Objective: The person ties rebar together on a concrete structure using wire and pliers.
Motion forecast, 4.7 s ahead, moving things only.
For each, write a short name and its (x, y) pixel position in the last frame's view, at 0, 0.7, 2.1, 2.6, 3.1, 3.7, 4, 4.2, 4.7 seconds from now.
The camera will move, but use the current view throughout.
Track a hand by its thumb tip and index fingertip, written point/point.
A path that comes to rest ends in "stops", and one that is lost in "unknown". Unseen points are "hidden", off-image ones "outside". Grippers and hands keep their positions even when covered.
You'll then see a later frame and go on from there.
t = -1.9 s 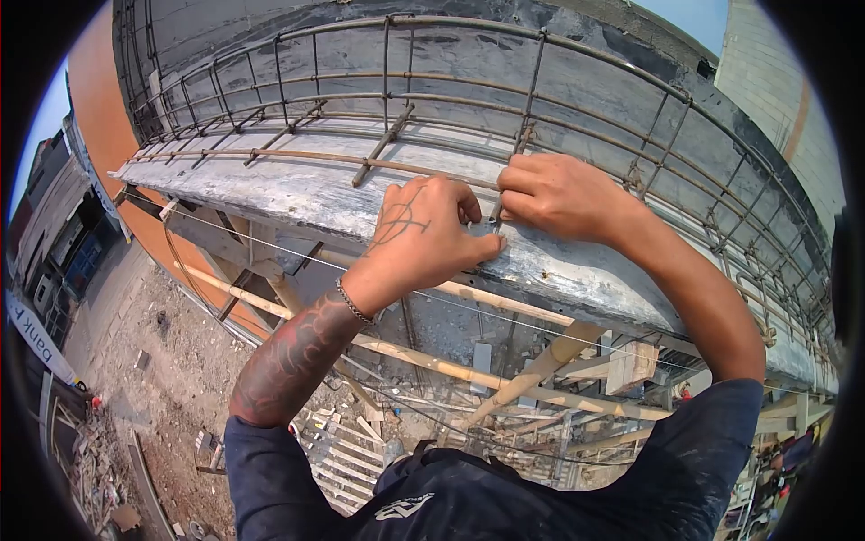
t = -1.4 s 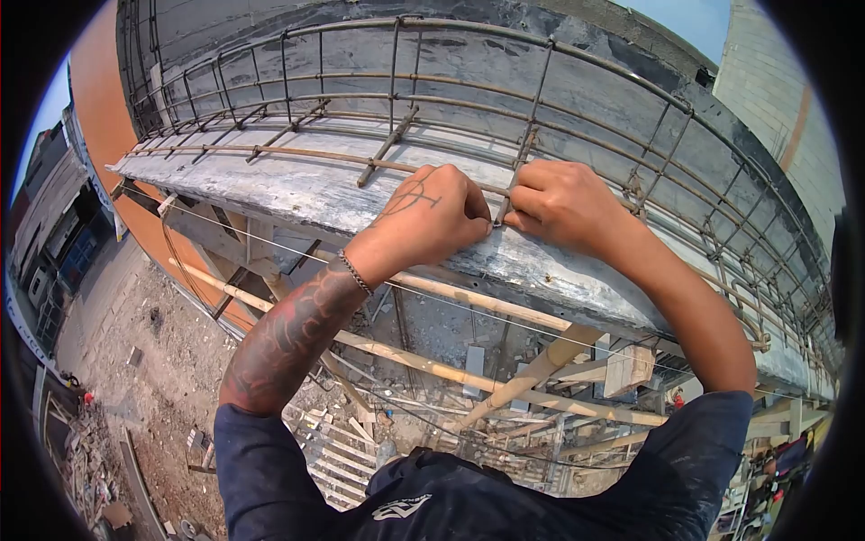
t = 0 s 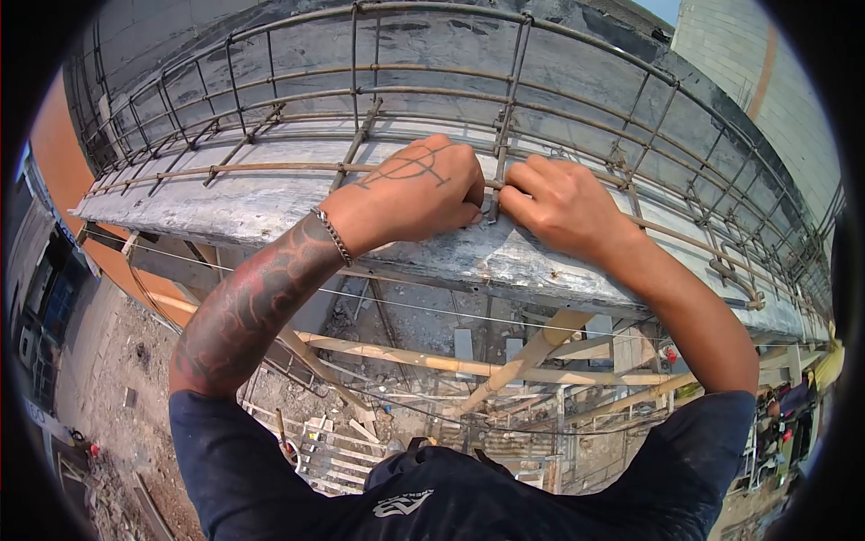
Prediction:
single tie wire: (489, 197) (491, 186) (497, 181) (501, 180) (505, 187) (501, 180) (496, 181) stops
left hand: (468, 211)/(462, 205) (456, 185)/(450, 180) (479, 184)/(477, 176) (489, 180)/(490, 171) (492, 183)/(493, 172) (481, 189)/(480, 181) (479, 190)/(478, 181) (477, 191)/(477, 181) (478, 192)/(483, 177)
right hand: (518, 207)/(521, 199) (508, 202)/(517, 191) (513, 202)/(512, 179) (521, 197)/(515, 172) (541, 209)/(536, 187) (512, 193)/(499, 172) (508, 201)/(499, 183) (504, 196)/(499, 183) (508, 197)/(506, 181)

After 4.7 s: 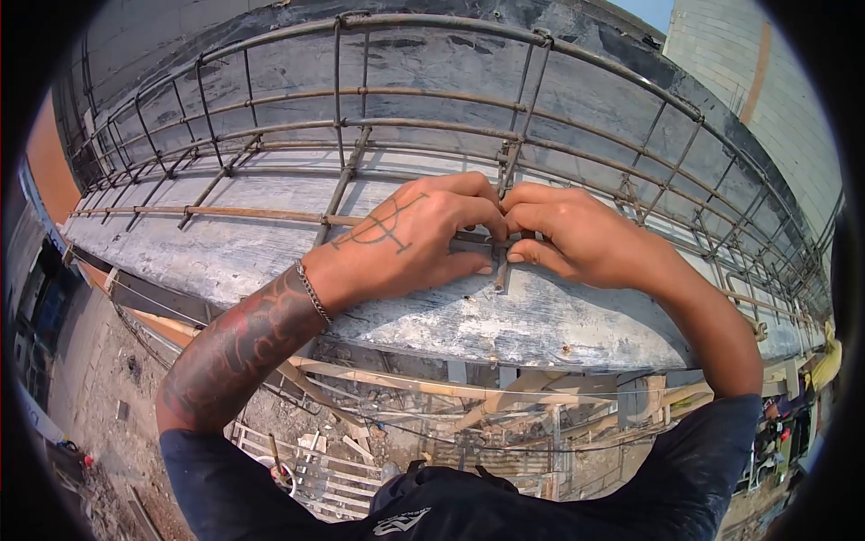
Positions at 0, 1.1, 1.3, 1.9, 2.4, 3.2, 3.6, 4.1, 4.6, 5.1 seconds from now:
blue-handled pliers: (758, 329) (758, 329) (758, 329) hidden hidden (724, 312) (782, 291) (651, 161) (617, 165) (608, 177)
bundle of tie wires: hidden hidden hidden hidden hidden (540, 212) (502, 213) (479, 241) (480, 245) (484, 251)
single tie wire: (503, 237) (511, 242) (518, 241) (529, 231) hidden hidden (516, 251) (507, 240) (496, 264) (509, 265)
left hand: (484, 254)/(491, 237) (494, 252)/(495, 235) (504, 250)/(503, 234) (518, 254)/(515, 219) (513, 244)/(506, 230) (528, 226)/(485, 234) (494, 234)/(472, 237) (468, 292)/(453, 281) (464, 297)/(453, 295) (465, 301)/(452, 296)
right hand: (518, 258)/(516, 237) (522, 260)/(521, 234) (521, 255)/(529, 228) (558, 220)/(564, 221) (455, 247)/(454, 215) (731, 337)/(737, 320) (778, 281)/(782, 266) (705, 84)/(684, 101) (715, 107)/(685, 127) (705, 143)/(695, 126)

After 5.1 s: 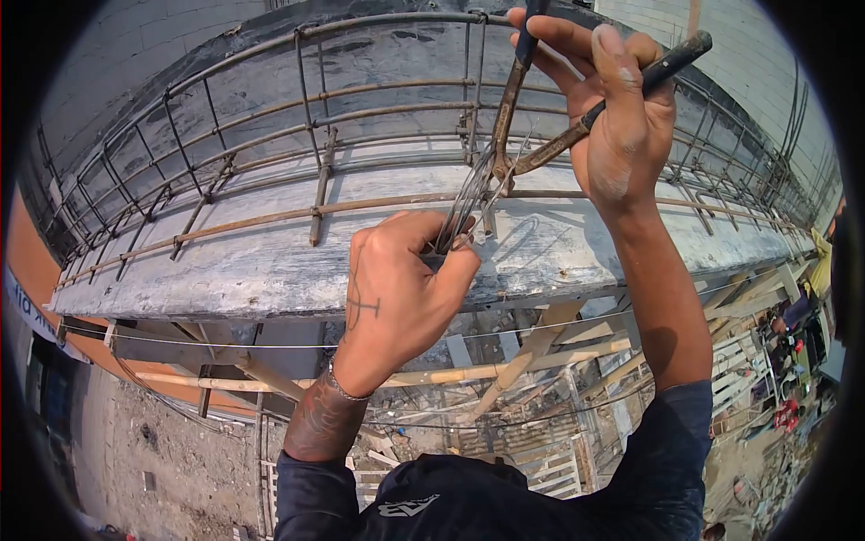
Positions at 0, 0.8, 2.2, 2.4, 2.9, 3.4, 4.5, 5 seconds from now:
blue-handled pliers: (554, 108) (520, 114) (497, 102) (491, 91) (513, 88) (514, 63) (587, 94) (539, 92)
bundle of tie wires: (466, 200) (464, 209) (521, 194) (509, 203) (516, 204) (546, 167) (579, 153) (538, 126)
left hand: (461, 243)/(448, 245) (459, 250)/(452, 248) (515, 134)/(474, 71) (528, 135)/(492, 91) (555, 124)/(540, 142) (529, 68)/(513, 102) (617, 129)/(572, 145) (566, 179)/(488, 83)
right hand: (623, 60)/(610, 48) (590, 73)/(586, 59) outside/(468, 41) outside/(451, 20) outside/(481, 17) outside (666, 3)/(636, 19) outside

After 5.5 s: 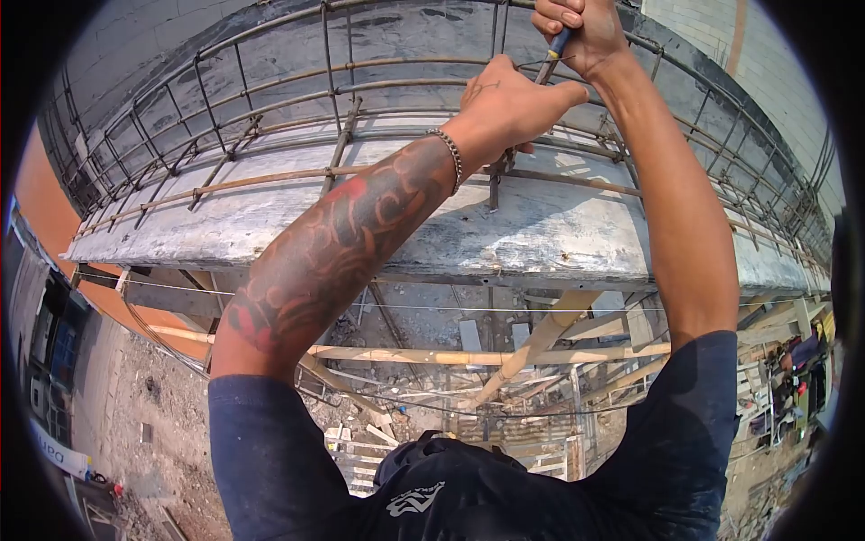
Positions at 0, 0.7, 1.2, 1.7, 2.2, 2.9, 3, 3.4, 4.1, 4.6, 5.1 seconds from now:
blue-handled pliers: (547, 68) (515, 64) (513, 62) (519, 56) (566, 28) (544, 55) (540, 60) (521, 85) (515, 75) (543, 20) (499, 2)
bundle of tie wires: (546, 105) (548, 110) (502, 117) (515, 135) (557, 140) (483, 113) (472, 110) (499, 122) (533, 114) (545, 128) (537, 133)
left hand: (585, 93)/(524, 103) (548, 93)/(494, 95) (568, 95)/(570, 93) (573, 69)/(551, 97) (599, 59)/(583, 60) (565, 34)/(547, 49) (545, 47)/(523, 49) (605, 16)/(598, 29) (601, 59)/(581, 41) (577, 26)/(550, 34) (537, 44)/(519, 45)

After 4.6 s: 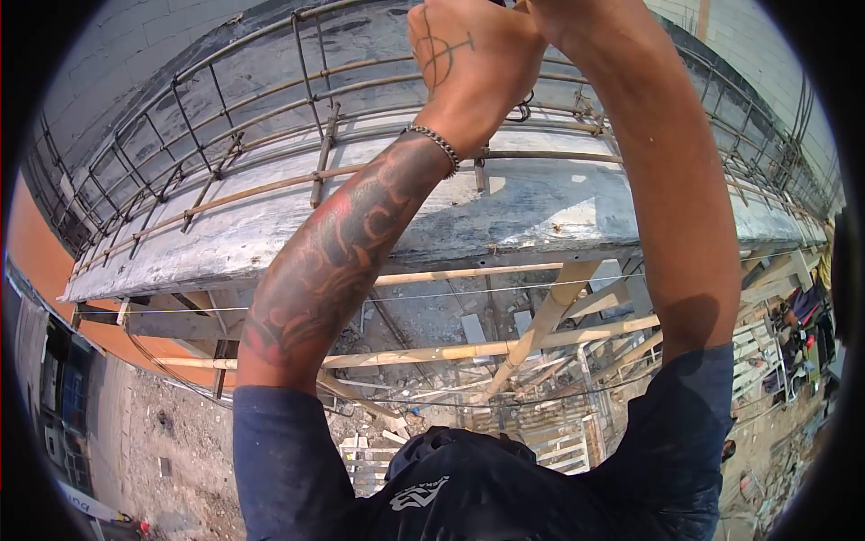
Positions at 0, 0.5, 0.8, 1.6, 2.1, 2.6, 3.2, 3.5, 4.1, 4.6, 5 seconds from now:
blue-handled pliers: (506, 4) outside (491, 54) (482, 35) (480, 47) (475, 32) (516, 37) (511, 20) (520, 64) (583, 112) (567, 179)
bundle of tie wires: (520, 107) (514, 114) (487, 93) (499, 70) (491, 54) (520, 106) (517, 108) (486, 105) (429, 104) (215, 214) (435, 408)
left hand: (539, 7)/(514, 18) (504, 29)/(486, 33) (539, 32)/(519, 47) (525, 88)/(465, 56) (509, 57)/(482, 55) (526, 30)/(506, 61) (557, 58)/(528, 63) (536, 42)/(502, 58) (437, 50)/(443, 53) (130, 271)/(130, 247) (419, 390)/(430, 392)
right hand: outside outside outside outside outside outside outside outside outside (654, 68)/(658, 74) (623, 214)/(626, 190)

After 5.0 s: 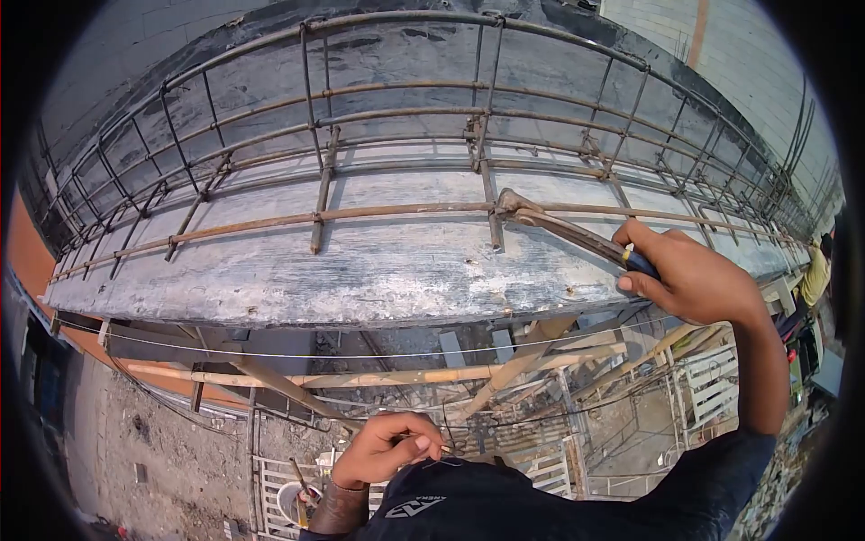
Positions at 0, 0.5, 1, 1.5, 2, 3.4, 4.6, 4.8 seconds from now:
blue-handled pliers: (581, 237) (618, 238) (685, 196) (726, 219) (728, 224) (728, 224) (728, 224) hidden
bundle of tie wires: (439, 456) (427, 446) (458, 447) (545, 413) (641, 379) (656, 402) (702, 406) hidden
single tie wire: hidden hidden hidden hidden (661, 377) (685, 379) (773, 265) (663, 188)
left hand: (423, 439)/(433, 441) (430, 431)/(442, 428) (465, 442)/(478, 437) (555, 396)/(556, 385) (636, 367)/(635, 360) (660, 400)/(659, 408) (711, 407)/(711, 394) (655, 199)/(650, 182)
right hand: (635, 280)/(638, 253) (671, 277)/(668, 255) (718, 257)/(727, 236) (739, 243)/(747, 227) (680, 388)/(679, 378) (701, 366)/(698, 366) (777, 279)/(773, 275) (692, 199)/(687, 196)

